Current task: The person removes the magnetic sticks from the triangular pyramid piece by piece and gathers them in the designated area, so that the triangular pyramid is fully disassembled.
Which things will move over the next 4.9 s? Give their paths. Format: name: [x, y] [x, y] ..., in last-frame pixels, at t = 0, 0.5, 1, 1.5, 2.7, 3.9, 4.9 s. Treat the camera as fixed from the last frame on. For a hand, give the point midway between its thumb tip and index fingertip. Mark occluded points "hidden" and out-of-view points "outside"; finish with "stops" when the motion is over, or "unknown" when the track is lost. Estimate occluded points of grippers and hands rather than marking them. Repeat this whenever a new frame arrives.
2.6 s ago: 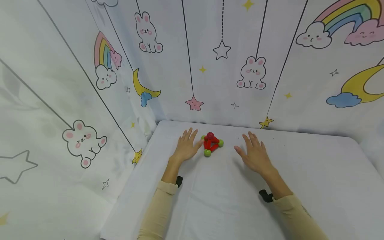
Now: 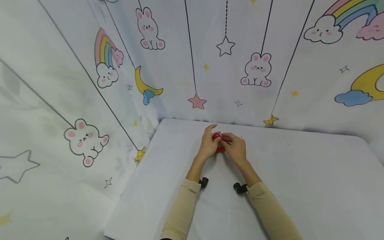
red and green magnetic pyramid: [219, 143] [218, 144] [217, 145] [218, 146] [220, 147] [215, 148] [227, 147]
red magnetic ball: [216, 135] [211, 135] [205, 135] [203, 139] [202, 144] [201, 144] [204, 146]
left hand: [219, 131] [215, 130] [207, 129] [204, 132] [203, 139] stops
right hand: [222, 138] [227, 137] [234, 138] [237, 142] [242, 147] [216, 143] [209, 145]

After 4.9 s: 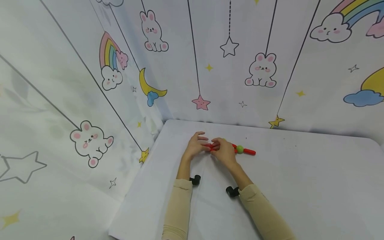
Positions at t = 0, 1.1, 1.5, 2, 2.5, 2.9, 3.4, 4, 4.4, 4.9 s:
red and green magnetic pyramid: [231, 149] [235, 150] [236, 150] [238, 151] stops
red magnetic ball: [208, 147] [210, 148] [210, 148] [209, 149] [210, 150] [208, 148] [198, 140] [197, 134] stops
left hand: [208, 140] [213, 141] [212, 140] [211, 140] [211, 140] [208, 138] [197, 134] [197, 129] stops

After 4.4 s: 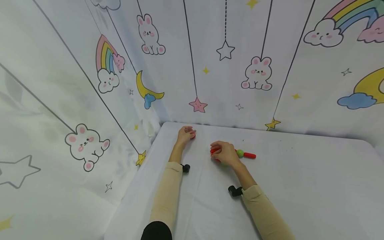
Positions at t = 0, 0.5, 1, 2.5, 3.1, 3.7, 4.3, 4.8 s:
red and green magnetic pyramid: [237, 153] [237, 152] [237, 153] [226, 154] [226, 154] [227, 154] stops
red magnetic stick: hidden hidden [215, 158] [215, 158] [217, 158] [218, 158] [207, 151] [199, 147]
left hand: [194, 131] [194, 131] [194, 131] [207, 144] [214, 149] [216, 149] [204, 143] [196, 141]
right hand: [213, 151] [213, 151] [213, 149] [225, 155] [224, 156] [225, 155] [229, 155] [229, 155]

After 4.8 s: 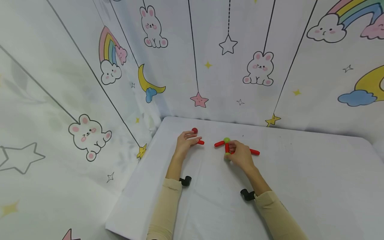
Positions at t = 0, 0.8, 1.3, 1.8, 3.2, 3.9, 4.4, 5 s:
red magnetic stick: [200, 142] [191, 139] [188, 138] stops
left hand: [197, 135] [188, 132] [185, 132] [184, 132] [212, 138] [217, 140] [217, 139] [213, 138]
right hand: [229, 150] [230, 149] [229, 149] [229, 149] [230, 135] stops

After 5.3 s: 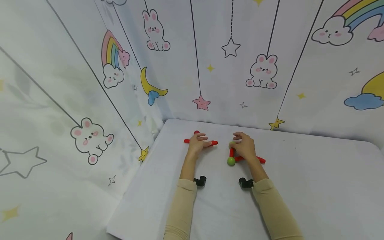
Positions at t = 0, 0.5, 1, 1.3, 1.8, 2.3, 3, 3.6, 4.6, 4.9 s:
red magnetic stick: [213, 143] [206, 144] [193, 144] [190, 144] stops
left hand: [209, 138] [203, 139] [189, 139] [185, 139] [183, 139] [184, 138] [184, 137] [203, 137] [229, 152] [228, 152]
right hand: [234, 139] [233, 140] [233, 141] [233, 141] [233, 141] [233, 141] [239, 146] [236, 155] [229, 153] [229, 153]

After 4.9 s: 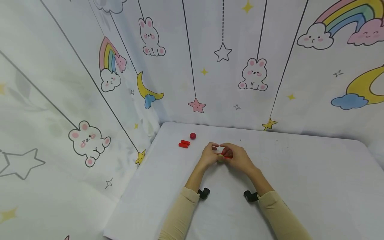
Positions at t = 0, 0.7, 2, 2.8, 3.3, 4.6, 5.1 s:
red and green magnetic pyramid: [227, 153] [227, 154] [227, 158] [230, 157] stops
green magnetic ball: [220, 159] [221, 158] [221, 161] [217, 156] [211, 145] [207, 135] [207, 137]
left hand: [223, 152] [224, 152] [226, 154] [219, 150] [213, 139] [208, 131] [207, 131]
right hand: [224, 153] [224, 154] [225, 156] [227, 156] [227, 157] stops

